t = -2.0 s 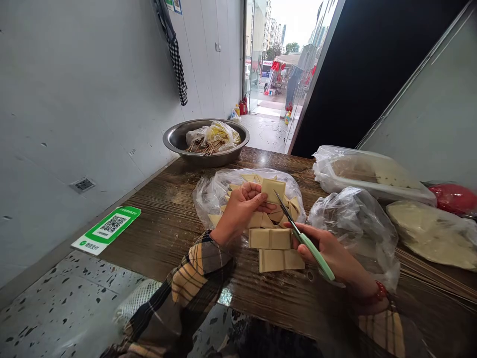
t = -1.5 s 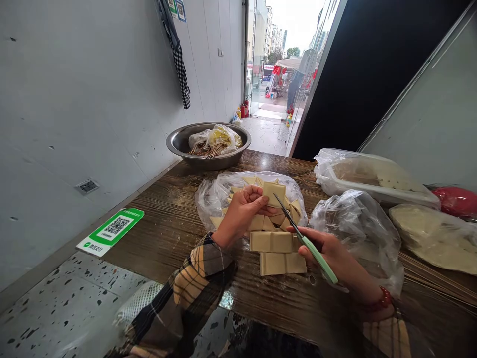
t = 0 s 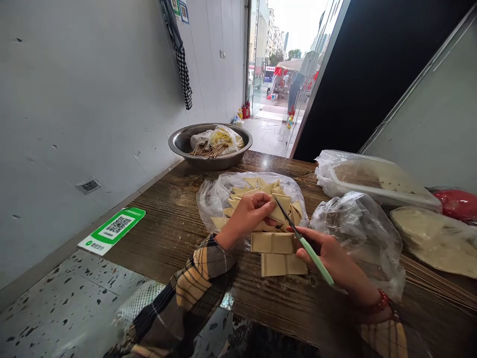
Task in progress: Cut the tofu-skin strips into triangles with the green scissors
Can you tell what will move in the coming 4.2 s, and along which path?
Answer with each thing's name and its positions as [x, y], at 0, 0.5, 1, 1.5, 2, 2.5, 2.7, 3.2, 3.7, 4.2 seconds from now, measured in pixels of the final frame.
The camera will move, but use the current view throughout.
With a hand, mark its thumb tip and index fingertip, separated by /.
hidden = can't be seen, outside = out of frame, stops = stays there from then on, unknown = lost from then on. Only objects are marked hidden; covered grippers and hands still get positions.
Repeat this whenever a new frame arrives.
green-handled scissors: [304, 242] [302, 239] [310, 233] [312, 233] [312, 231] [311, 232] [309, 233] [305, 242] stops
square tofu-skin piece: [277, 207] [277, 211] [252, 191] hidden hidden hidden hidden hidden hidden hidden
square tofu-skin piece: hidden hidden hidden hidden [259, 220] [260, 200] [261, 192] [265, 190] [272, 195] [274, 198]
left hand: [280, 203]/[274, 208] [282, 206]/[277, 211] [256, 192]/[257, 183] [252, 190]/[254, 187] [258, 222]/[257, 218] [261, 195]/[256, 197] [263, 193]/[255, 190] [266, 193]/[260, 192] [273, 199]/[268, 197] [276, 201]/[270, 200]
right hand: [292, 251]/[286, 230] [292, 243]/[287, 229] [298, 237]/[293, 225] [300, 237]/[295, 224] [301, 235]/[298, 222] [301, 236]/[297, 223] [299, 239]/[294, 225] [294, 252]/[287, 231] stops

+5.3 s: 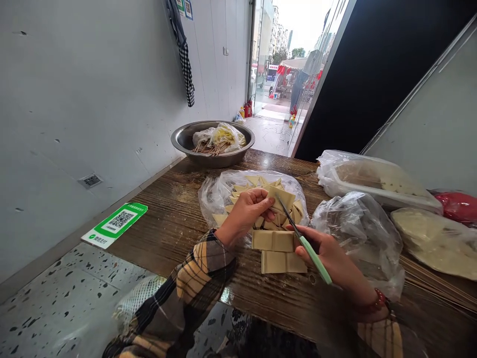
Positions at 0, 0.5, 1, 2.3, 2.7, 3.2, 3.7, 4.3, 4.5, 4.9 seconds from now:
green-handled scissors: [303, 240] [303, 239] [303, 240] [304, 241] [303, 239] [315, 231] [319, 226] stops
square tofu-skin piece: [279, 201] [278, 201] [278, 204] [279, 206] [280, 208] [260, 192] hidden hidden hidden hidden
left hand: [280, 200]/[273, 204] [280, 202]/[274, 207] [280, 199]/[273, 206] [280, 200]/[274, 205] [283, 203]/[276, 207] [262, 191]/[262, 188] [275, 208]/[276, 205] [269, 236]/[271, 236] [272, 235]/[274, 238] [273, 243]/[279, 237]
right hand: [291, 249]/[285, 229] [293, 244]/[287, 229] [291, 248]/[288, 228] [292, 250]/[286, 230] [293, 246]/[289, 227] [301, 233]/[298, 220] [308, 229]/[304, 217] stops

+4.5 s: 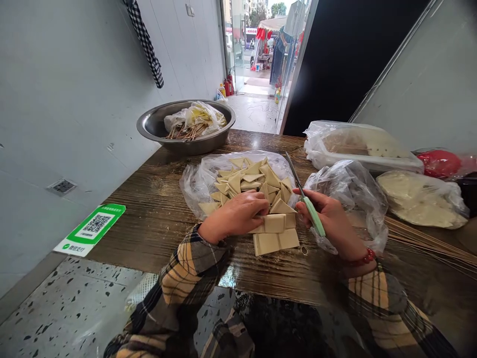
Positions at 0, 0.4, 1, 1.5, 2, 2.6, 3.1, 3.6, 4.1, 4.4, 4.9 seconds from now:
green-handled scissors: [306, 200] [305, 199] [313, 190] [291, 191] [315, 185] [320, 182] [321, 183] [322, 181] [317, 184] [295, 196] [300, 200]
folded tofu-skin piece: hidden hidden hidden hidden hidden hidden [262, 208] [256, 190] [254, 176] [253, 168] [250, 172]
long tofu-skin strip: [265, 224] [263, 228] [263, 229] [267, 244] stops
left hand: [260, 217]/[263, 220] [263, 225]/[268, 218] [267, 207]/[274, 207] [282, 211]/[287, 209] [272, 195]/[277, 197] [272, 206]/[272, 204] [253, 209]/[262, 204] [258, 186]/[260, 187] [252, 177]/[252, 177] [244, 172]/[245, 172] [248, 177]/[238, 158]
right hand: [295, 204]/[291, 193] [295, 205]/[291, 192] [301, 196]/[300, 187] [292, 199]/[289, 189] [304, 190]/[306, 182] [310, 188]/[318, 178] [309, 189]/[318, 177] [310, 189]/[319, 177] [306, 191]/[312, 178] [289, 201]/[289, 191] [293, 206]/[291, 197]

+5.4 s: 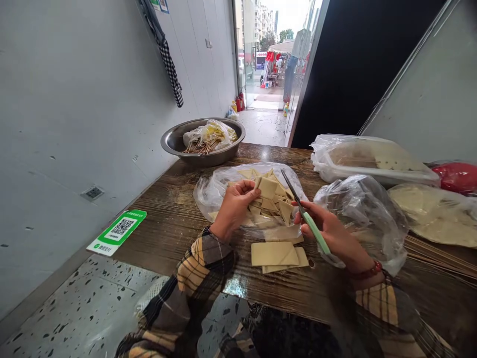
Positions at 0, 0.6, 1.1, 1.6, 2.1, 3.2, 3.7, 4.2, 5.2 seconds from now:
green-handled scissors: [305, 214] [302, 223] [301, 227] [302, 228] [302, 227] [302, 227] [300, 227] [300, 225] [313, 207]
folded tofu-skin piece: [266, 188] [260, 181] [266, 185] [268, 189] [267, 189] [271, 198] [271, 199] [273, 204] hidden
left hand: [264, 191]/[257, 188] [264, 187]/[260, 184] [268, 191]/[264, 187] [271, 193]/[266, 190] [269, 194]/[265, 191] [273, 197]/[271, 203] [271, 193]/[267, 205] [275, 198]/[270, 209] [280, 250]/[283, 245]
right hand: [298, 226]/[292, 205] [294, 236]/[289, 214] [292, 240]/[282, 220] [294, 241]/[282, 223] [293, 238]/[284, 224] [293, 235]/[286, 221] [293, 236]/[286, 217] [291, 232]/[286, 217] [303, 214]/[299, 202]

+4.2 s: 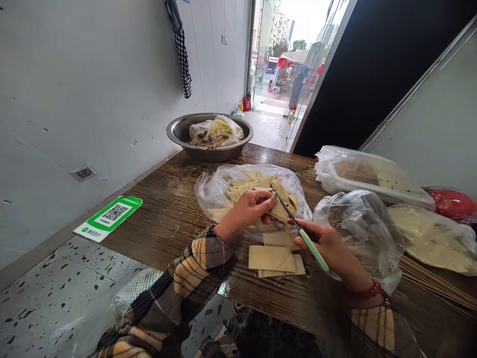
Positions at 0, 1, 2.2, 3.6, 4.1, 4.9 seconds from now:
green-handled scissors: [301, 232] [317, 216] [320, 214] [306, 227] [304, 234] [302, 231]
long tofu-skin strip: [271, 259] [273, 258] [272, 194] [259, 178] [266, 182] [276, 191]
left hand: [281, 202]/[275, 212] [279, 255]/[282, 251] [270, 191]/[264, 187] [261, 186]/[259, 178] [266, 189]/[258, 182] [277, 197]/[270, 191]
right hand: [292, 238]/[287, 222] [307, 221]/[302, 209] [309, 219]/[305, 206] [298, 237]/[294, 217] [295, 244]/[290, 222] [292, 241]/[284, 226]

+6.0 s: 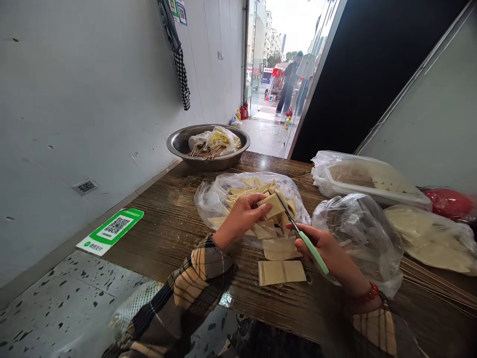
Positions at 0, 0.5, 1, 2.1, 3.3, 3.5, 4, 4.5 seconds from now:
long tofu-skin strip: [271, 206] [264, 191] [270, 194] [270, 195] [276, 207] [274, 207] [277, 211] [265, 201]
left hand: [274, 205]/[274, 207] [266, 197]/[263, 196] [272, 199]/[268, 200] [274, 201]/[271, 202] [278, 206]/[272, 215] [274, 201]/[270, 208] [279, 206]/[274, 216] [266, 196]/[264, 202]

